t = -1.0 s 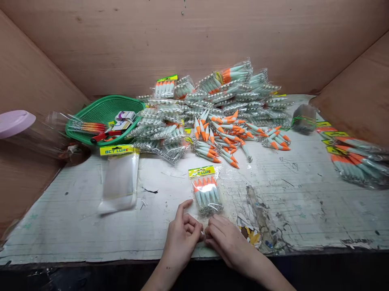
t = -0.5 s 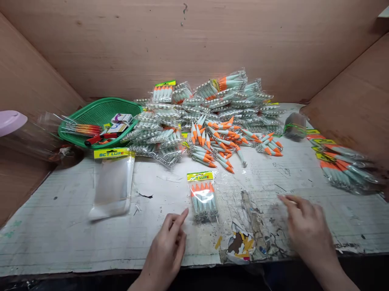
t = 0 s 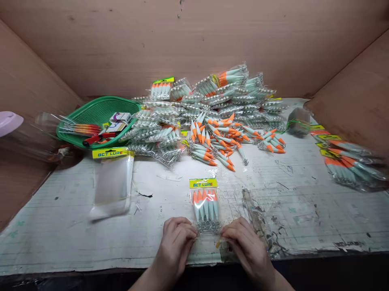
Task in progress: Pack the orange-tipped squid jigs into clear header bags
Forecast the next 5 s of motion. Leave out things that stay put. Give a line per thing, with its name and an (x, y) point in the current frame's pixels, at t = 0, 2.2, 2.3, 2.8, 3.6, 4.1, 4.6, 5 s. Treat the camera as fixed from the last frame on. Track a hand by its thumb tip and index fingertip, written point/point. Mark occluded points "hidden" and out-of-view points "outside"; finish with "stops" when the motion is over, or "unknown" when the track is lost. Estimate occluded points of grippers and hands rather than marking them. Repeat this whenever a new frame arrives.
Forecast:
clear bag with yellow header: (112, 184) (116, 179) (164, 182) (193, 194) (205, 190) (205, 192) (205, 193) (198, 194)
orange-tipped squid jig: hidden hidden hidden hidden (281, 163) (291, 166) (291, 179) (288, 179)
left hand: (190, 235)/(196, 241) (163, 187)/(152, 176) (174, 189)/(163, 178) (207, 185)/(199, 184) (213, 192)/(210, 194) (213, 192)/(211, 194) (213, 193)/(210, 194) (208, 185)/(203, 188)
right hand: (230, 236)/(223, 239) (235, 188)/(231, 183) (225, 186)/(222, 183) (261, 154)/(259, 159) (287, 165)/(288, 168) (305, 164)/(300, 167) (299, 168)/(297, 169) (288, 196)/(283, 190)

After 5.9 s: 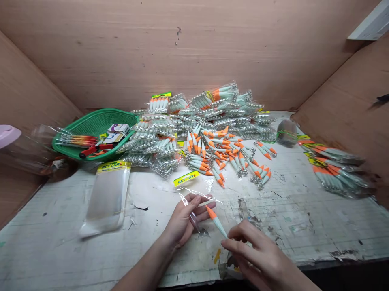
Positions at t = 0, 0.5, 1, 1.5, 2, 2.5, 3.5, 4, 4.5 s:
clear bag with yellow header: (197, 205) (200, 206) (210, 206) (205, 211) (201, 208) (203, 208) (204, 212) (203, 211) (200, 208)
orange-tipped squid jig: (216, 221) (204, 203) (202, 208) (197, 207) (194, 204) (196, 204) (195, 207) (194, 207) (191, 205)
orange-tipped squid jig: (265, 179) (265, 179) (265, 179) (265, 179) (270, 184) (202, 209) (200, 205) stops
orange-tipped squid jig: hidden hidden hidden hidden hidden (260, 176) (264, 177) (255, 169) (276, 187)
left hand: (203, 196)/(202, 200) (208, 202)/(212, 192) (201, 199)/(211, 192) (199, 199)/(205, 191) (198, 196)/(204, 191) (199, 197)/(206, 191) (200, 196)/(200, 186) (203, 200)/(204, 190) (202, 199)/(200, 188)
right hand: (241, 250)/(220, 247) (227, 229)/(213, 220) (232, 222)/(236, 208) (262, 188)/(265, 187) (266, 196)/(270, 193) (222, 236)/(211, 228) (256, 182)/(262, 179) (250, 163)/(256, 168) (279, 190)/(272, 185)

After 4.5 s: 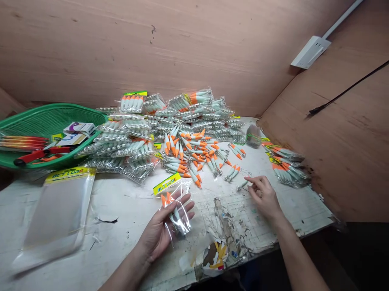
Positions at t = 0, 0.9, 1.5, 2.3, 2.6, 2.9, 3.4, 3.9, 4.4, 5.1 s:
orange-tipped squid jig: (168, 210) (167, 210) (173, 212) (169, 212) (168, 212) (167, 212) (167, 212) (170, 213) (171, 218) (168, 212)
orange-tipped squid jig: (245, 184) (192, 227) (180, 203) (179, 205) (177, 206) (176, 204) (177, 203) (179, 206) (180, 209) (177, 204)
orange-tipped squid jig: (234, 175) (234, 175) (234, 175) (234, 175) (234, 175) (235, 175) (198, 238) (184, 206) (185, 205) (181, 199)
orange-tipped squid jig: (230, 173) (230, 173) (230, 173) (230, 173) (230, 173) (230, 173) (230, 173) (230, 173) (230, 173) (229, 200)
left hand: (178, 202)/(177, 191) (172, 198)/(178, 189) (178, 202)/(185, 194) (178, 203)/(183, 194) (176, 201)/(180, 192) (177, 202)/(180, 194) (179, 203)/(181, 193) (181, 203)/(185, 194) (182, 205)/(189, 200) (177, 201)/(182, 192)
right hand: (247, 186)/(242, 183) (213, 254)/(201, 249) (197, 225)/(192, 222) (198, 226)/(189, 219) (229, 198)/(228, 193) (228, 178)/(234, 179) (218, 266)/(212, 263) (206, 237)/(192, 227) (205, 223)/(203, 231) (247, 218)/(243, 209)

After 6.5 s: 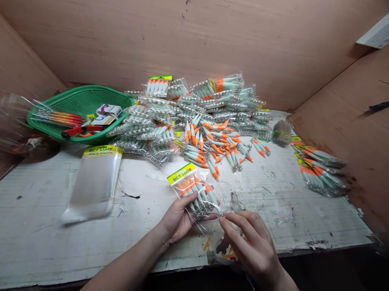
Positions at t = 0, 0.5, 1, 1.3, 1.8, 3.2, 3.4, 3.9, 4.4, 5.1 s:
orange-tipped squid jig: (187, 199) (189, 199) (189, 199) (191, 202) (188, 199) (194, 207) (191, 202) (191, 201) stops
orange-tipped squid jig: (193, 196) (194, 197) (194, 197) (195, 199) (193, 197) (199, 205) (195, 202) (195, 201) (194, 199) (192, 199)
orange-tipped squid jig: (198, 193) (198, 194) (199, 194) (200, 196) (198, 194) (204, 203) (199, 201) (199, 200) stops
orange-tipped squid jig: (202, 191) (203, 192) (204, 192) (205, 192) (203, 193) (209, 200) (203, 201) (203, 199) (203, 198) (200, 197)
left hand: (199, 191)/(208, 188) (202, 194)/(210, 189) (200, 192)/(210, 189) (202, 196)/(210, 187) (199, 192)/(208, 187) (210, 206)/(216, 200) (195, 206)/(186, 187) (202, 217)/(212, 203) (192, 228)/(188, 199) (187, 225)/(183, 206)
right hand: (233, 228)/(219, 221) (233, 224)/(222, 216) (233, 224)/(223, 216) (231, 221)/(233, 205) (233, 225)/(234, 218) (227, 227)/(222, 225) (216, 225)/(212, 229) (211, 222)/(207, 226) (214, 230)/(210, 231) (202, 242)/(205, 251)

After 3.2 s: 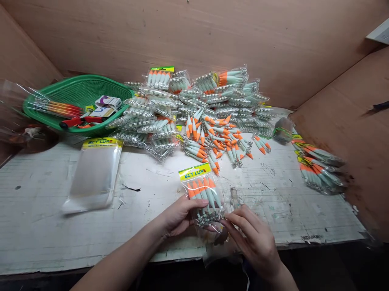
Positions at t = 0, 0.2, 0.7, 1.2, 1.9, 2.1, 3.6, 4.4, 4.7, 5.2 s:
clear bag with yellow header: (202, 199) (199, 198) (196, 192) (197, 195) (195, 195) (196, 195) (193, 204) (342, 153) (325, 152) (322, 147)
orange-tipped squid jig: (194, 200) (191, 196) (191, 195) (190, 194) (188, 194) (188, 193) (186, 210) hidden hidden hidden
orange-tipped squid jig: (199, 199) (195, 196) (195, 195) (194, 194) (192, 193) (191, 192) (190, 208) hidden hidden hidden
orange-tipped squid jig: (204, 197) (199, 195) (199, 194) (198, 193) (196, 193) (196, 191) (194, 205) hidden hidden hidden
orange-tipped squid jig: (209, 195) (203, 195) (203, 194) (203, 192) (200, 192) (200, 191) (197, 202) hidden hidden hidden
orange-tipped squid jig: (215, 194) (207, 195) (207, 194) (207, 192) (205, 192) (204, 191) (201, 200) hidden hidden hidden
left hand: (210, 200)/(216, 195) (195, 200)/(186, 181) (201, 211)/(211, 197) (192, 221)/(188, 193) (187, 218)/(183, 200) (183, 220)/(183, 202) (185, 210)/(181, 218) unknown
right hand: (226, 221)/(221, 218) (215, 218)/(211, 222) (211, 216)/(206, 219) (214, 223)/(210, 224) (201, 234)/(204, 243) (260, 210)/(256, 211) (212, 205)/(212, 209) (375, 133)/(378, 130) (314, 142)/(321, 136) (228, 202)/(221, 179)

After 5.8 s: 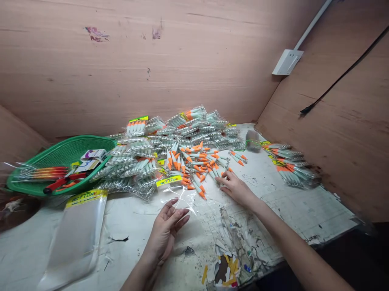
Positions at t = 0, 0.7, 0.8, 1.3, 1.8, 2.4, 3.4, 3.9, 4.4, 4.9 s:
clear bag with yellow header: (177, 206) (179, 211) (179, 211) (178, 212) (178, 211) (187, 214) (184, 217) (184, 218) (184, 229) (183, 220)
orange-tipped squid jig: hidden (231, 187) (236, 185) (225, 202) (235, 204) (194, 218) (176, 214) (178, 216) stops
orange-tipped squid jig: hidden hidden hidden (227, 188) (227, 188) (227, 188) (227, 188) (225, 197) (225, 199) (188, 231)
left hand: (184, 209)/(176, 200) (182, 209)/(183, 203) (181, 209)/(183, 203) (182, 210)/(183, 203) (178, 208)/(183, 203) (187, 214)/(193, 207) (180, 213)/(184, 198) (182, 214)/(180, 199) (178, 208)/(186, 201) (182, 210)/(188, 202)
right hand: (222, 184)/(216, 181) (230, 186)/(227, 184) (238, 181)/(231, 181) (230, 198)/(230, 198) (232, 213)/(232, 211) (204, 240)/(194, 233) (236, 192)/(231, 190) (236, 208)/(232, 207) (239, 212)/(231, 210) (208, 257)/(193, 251)

